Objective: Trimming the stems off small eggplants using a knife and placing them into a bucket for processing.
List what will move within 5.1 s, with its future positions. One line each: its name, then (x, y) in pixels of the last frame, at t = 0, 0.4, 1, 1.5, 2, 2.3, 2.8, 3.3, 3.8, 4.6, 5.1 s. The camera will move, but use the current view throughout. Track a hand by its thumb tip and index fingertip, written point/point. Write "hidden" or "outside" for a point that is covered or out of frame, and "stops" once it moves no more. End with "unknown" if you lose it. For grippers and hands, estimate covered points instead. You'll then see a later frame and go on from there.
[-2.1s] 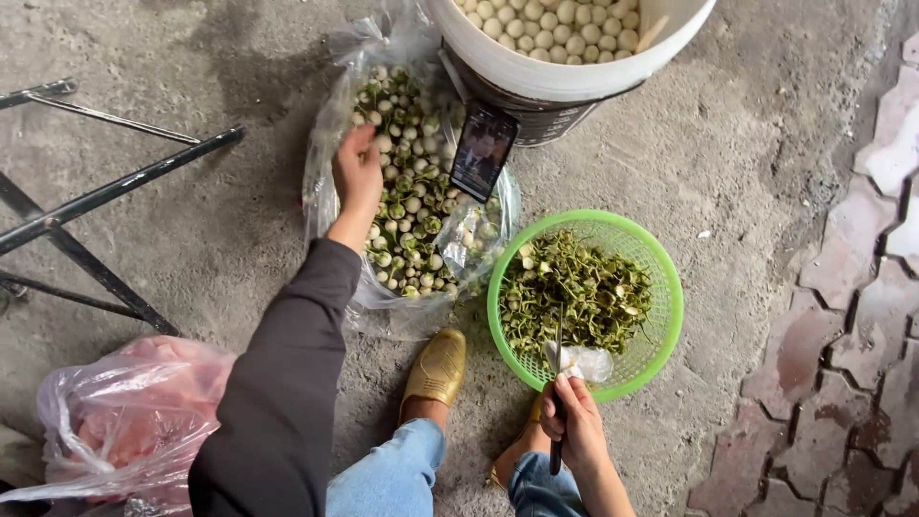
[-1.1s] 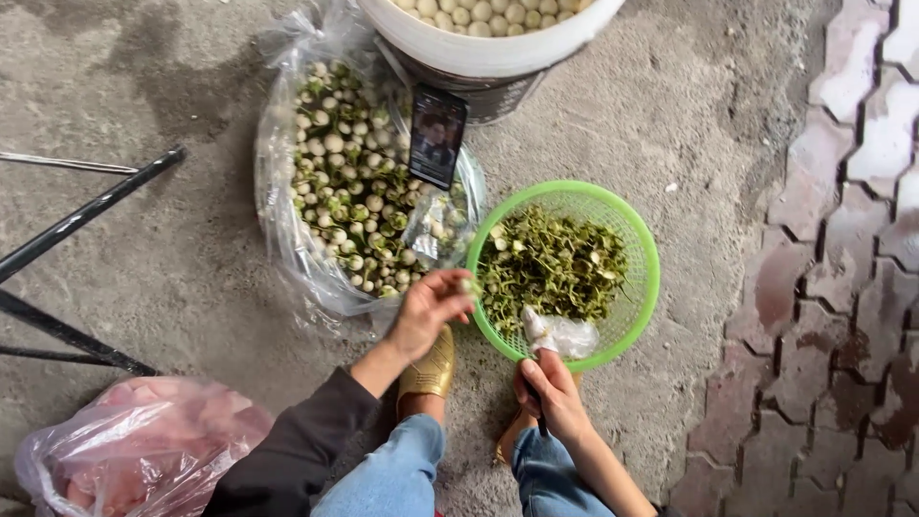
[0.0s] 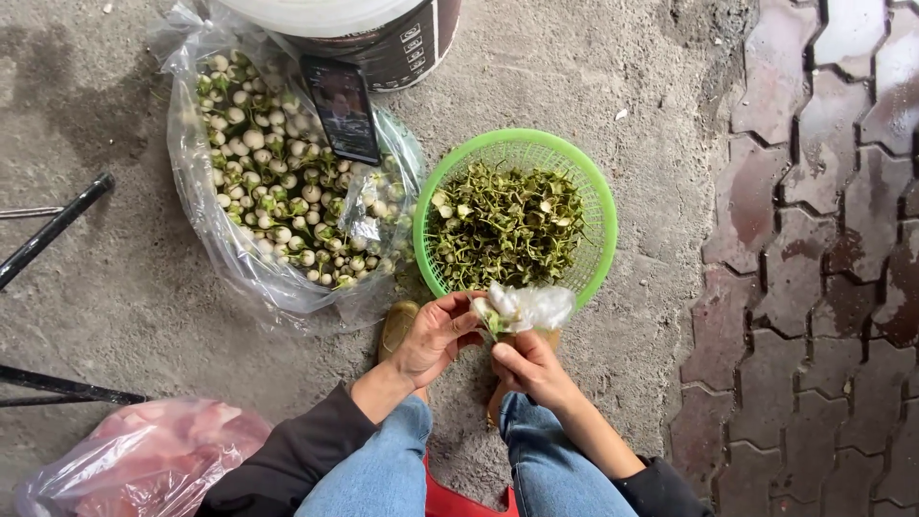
black-handled knife: (492, 337) (527, 341) (502, 258) (498, 333) (471, 330) (476, 324) (516, 324) (499, 349) (503, 342) (499, 322) (502, 338)
small white eggplant: (481, 309) (373, 265) hidden hidden (439, 318) (441, 323) (440, 318) (439, 314) hidden hidden hidden
small white eggplant: hidden hidden hidden (430, 268) (471, 310) (479, 317) (478, 309) (468, 304) (464, 302) (341, 263) (278, 243)
left hand: (479, 314)/(488, 296) (397, 259)/(394, 256) (312, 224)/(305, 200) (427, 279)/(426, 260) (473, 320)/(471, 299) (479, 323)/(477, 309) (470, 313)/(478, 296) (476, 317)/(469, 292) (460, 306)/(462, 291) (292, 234)/(303, 218) (302, 231)/(296, 223)
right hand: (496, 347)/(493, 356) (521, 313)/(528, 335) (491, 304)/(487, 296) (486, 329)/(498, 352) (473, 332)/(481, 339) (484, 333)/(483, 324) (522, 314)/(499, 299) (494, 332)/(485, 333) (500, 332)/(489, 332) (497, 312)/(499, 330) (494, 314)/(500, 331)

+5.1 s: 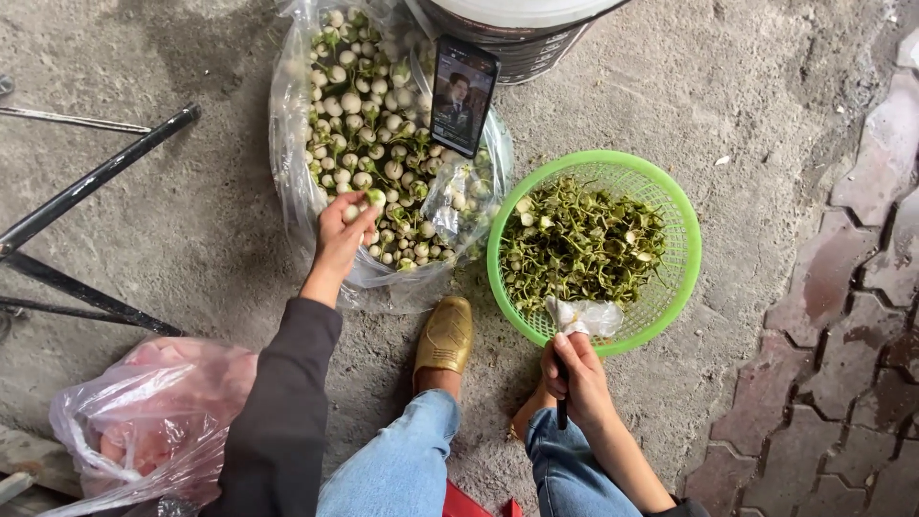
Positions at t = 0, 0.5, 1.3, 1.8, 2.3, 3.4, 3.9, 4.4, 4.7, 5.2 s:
black-handled knife: (560, 362) (528, 344) (541, 358) (554, 347) (557, 354) (550, 364) (538, 344) (567, 348) (543, 349) (551, 350)
small white eggplant: hidden hidden (492, 357) (486, 355) hidden hidden hidden hidden (495, 362) (517, 351)
small white eggplant: (350, 214) (501, 324) (504, 326) (498, 326) (472, 334) (413, 287) (497, 358) (526, 365) (515, 349) (512, 326)
small white eggplant: (373, 200) (529, 330) (531, 329) (530, 327) (498, 310) (427, 274) (514, 350) (522, 340) (521, 320) (519, 278)
small white eggplant: hidden hidden hidden hidden hidden (443, 247) (535, 324) (550, 340) (539, 320) (535, 329)
left hand: (378, 208)/(371, 197) (530, 342)/(536, 320) (531, 337)/(534, 317) (527, 333)/(532, 315) (496, 317)/(509, 302) (426, 266)/(442, 238) (524, 331)/(531, 317) (551, 341)/(553, 330) (528, 319)/(537, 319) (542, 334)/(542, 319)
right hand: (557, 336)/(558, 354) (530, 363)/(528, 381) (541, 367)/(531, 359) (557, 351)/(543, 360) (551, 348)/(558, 361) (539, 354)/(541, 368) (546, 356)/(541, 344) (576, 343)/(565, 332) (546, 360)/(536, 336) (551, 355)/(543, 353)

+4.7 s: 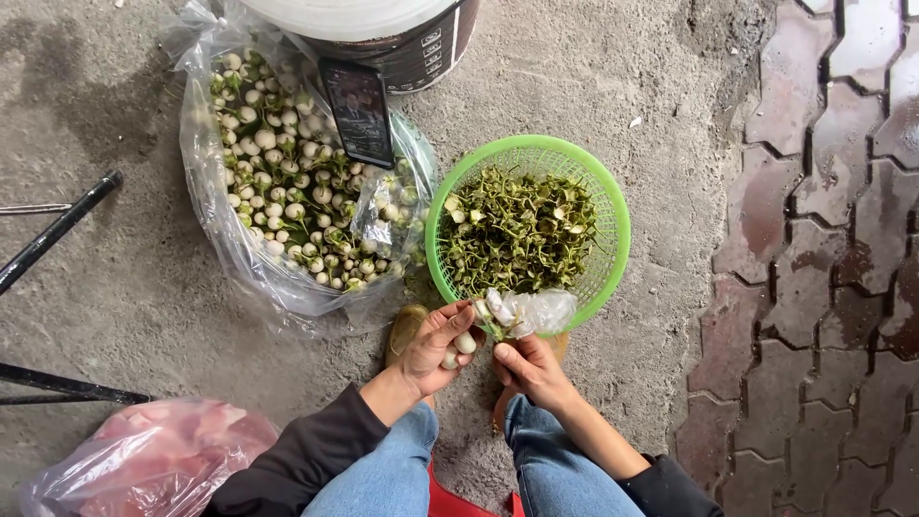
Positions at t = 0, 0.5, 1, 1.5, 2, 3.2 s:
black-handled knife: (495, 337) (502, 337) (511, 331) (513, 334) (498, 353) (476, 303)
small white eggplant: (448, 360) (464, 344) (384, 255) hidden hidden hidden
small white eggplant: (465, 343) (454, 322) (411, 233) hidden hidden hidden
small white eggplant: (454, 314) (431, 274) (399, 217) hidden hidden hidden
small white eggplant: (482, 310) (477, 319) (422, 199) hidden hidden hidden
left hand: (471, 312)/(482, 310) (483, 324)/(484, 309) (373, 206)/(421, 172) (294, 185)/(306, 175) (330, 213)/(318, 202) (459, 310)/(465, 288)
right hand: (500, 348)/(487, 327) (504, 342)/(495, 342) (507, 320)/(516, 337) (511, 321)/(495, 293) (486, 315)/(491, 323) (493, 340)/(488, 302)

